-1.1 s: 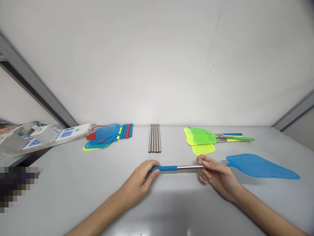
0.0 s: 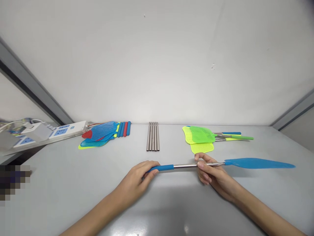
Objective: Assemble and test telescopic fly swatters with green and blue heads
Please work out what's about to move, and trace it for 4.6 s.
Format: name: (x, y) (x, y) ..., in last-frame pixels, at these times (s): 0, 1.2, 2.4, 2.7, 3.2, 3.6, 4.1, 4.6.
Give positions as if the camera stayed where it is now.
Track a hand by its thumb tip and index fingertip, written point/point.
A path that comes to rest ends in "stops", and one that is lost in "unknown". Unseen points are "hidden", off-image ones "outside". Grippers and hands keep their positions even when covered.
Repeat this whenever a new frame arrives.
blue telescopic fly swatter: (219, 164) (209, 161) (197, 161) (199, 162) (199, 163) (199, 163) (197, 166) (191, 170)
left hand: (157, 172)/(161, 170) (159, 174)/(158, 182) (154, 168)/(153, 177) (155, 172)/(153, 183) (155, 174)/(149, 184) (155, 177)/(152, 186) (158, 180)/(154, 187) (158, 182)/(157, 189)
right hand: (197, 163)/(196, 162) (199, 164)/(190, 158) (220, 149)/(213, 146) (221, 148)/(215, 146) (218, 151)/(212, 146) (217, 151)/(212, 147) (216, 154)/(208, 150) (209, 158)/(203, 155)

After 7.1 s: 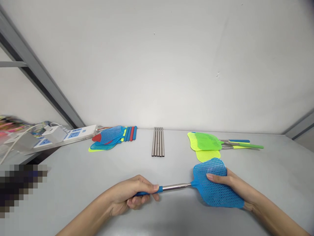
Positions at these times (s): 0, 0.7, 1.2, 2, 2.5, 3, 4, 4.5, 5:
blue telescopic fly swatter: (188, 185) (193, 182) (191, 179) (199, 211) (202, 219) (205, 209) (216, 227) (211, 214) (212, 202)
left hand: (160, 186)/(160, 202) (164, 187)/(166, 203) (162, 185)/(153, 200) (170, 216)/(162, 217) (176, 232)/(164, 224) (168, 207)/(155, 209) unknown
right hand: (208, 175)/(202, 172) (214, 171)/(207, 167) (214, 161)/(206, 162) (191, 212)/(194, 225) (195, 225)/(191, 228) (185, 206)/(194, 227) outside/(201, 233) (190, 214)/(194, 226) (190, 194)/(204, 212)

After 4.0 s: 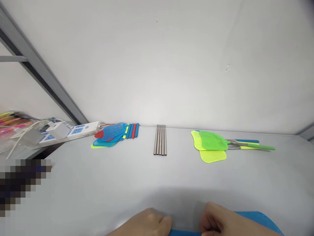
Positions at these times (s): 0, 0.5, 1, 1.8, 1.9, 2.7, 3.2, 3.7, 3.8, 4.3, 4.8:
blue telescopic fly swatter: (221, 232) (216, 218) (218, 208) (213, 232) (214, 232) (203, 235) outside (199, 180) (193, 170) (194, 182) (189, 189)
right hand: outside (192, 217)/(197, 229) (193, 198)/(208, 216) (199, 227)/outside (198, 229)/outside outside outside (224, 140)/(200, 154) (232, 134)/(207, 146) (216, 163)/(203, 158) (206, 171)/(201, 170)

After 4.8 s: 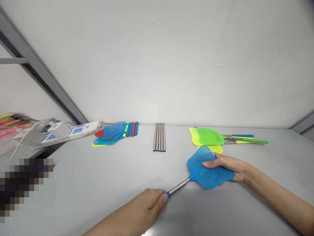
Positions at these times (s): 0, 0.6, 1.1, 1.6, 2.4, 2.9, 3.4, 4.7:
blue telescopic fly swatter: (187, 181) (183, 187) (182, 183) (158, 162) (149, 161) (152, 163) (156, 163) (169, 168)
left hand: (169, 194)/(159, 215) (177, 201)/(167, 218) (177, 191)/(174, 213) (167, 175)/(166, 183) (148, 156)/(160, 155) (148, 159)/(152, 158) (151, 160)/(157, 162) (171, 173)/(165, 193)
right hand: (203, 165)/(199, 164) (200, 165)/(193, 165) (203, 149)/(194, 154) (197, 155)/(187, 159) (193, 171)/(186, 180) (194, 164)/(190, 169) (194, 161)/(187, 157) (172, 163)/(176, 180)

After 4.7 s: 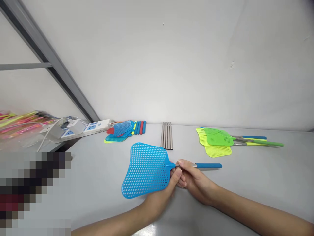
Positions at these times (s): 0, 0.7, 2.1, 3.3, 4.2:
blue telescopic fly swatter: (177, 165) (174, 167) (173, 167) (173, 172) (172, 174)
left hand: (178, 171)/(173, 189) (174, 164)/(177, 178) (174, 161)/(169, 183) (170, 177)/(174, 189) (172, 169)/(172, 185)
right hand: (179, 160)/(184, 177) (176, 163)/(180, 177) (176, 164)/(181, 175) (179, 168)/(183, 187) (175, 171)/(179, 184)

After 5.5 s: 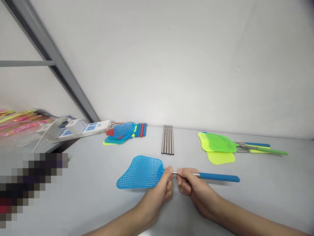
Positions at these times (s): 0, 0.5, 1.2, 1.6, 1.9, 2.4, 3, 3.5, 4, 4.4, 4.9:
blue telescopic fly swatter: (175, 173) (175, 171) (174, 170) (173, 171) (174, 173) (177, 180) (176, 179) (175, 181) (174, 180) (173, 177) (174, 176)
left hand: (171, 165)/(164, 187) (171, 162)/(165, 184) (170, 163)/(164, 181) (162, 162)/(166, 182) (166, 165)/(169, 187) (173, 174)/(174, 197) (172, 174)/(173, 195) (178, 176)/(179, 200) (177, 173)/(179, 200) (175, 171)/(177, 198) (174, 168)/(170, 199)
right hand: (178, 168)/(181, 185) (178, 168)/(183, 184) (180, 168)/(186, 183) (180, 168)/(182, 185) (180, 170)/(180, 188) (178, 174)/(180, 198) (178, 173)/(180, 197) (177, 174)/(180, 200) (177, 174)/(182, 201) (179, 169)/(183, 197) (178, 172)/(190, 194)

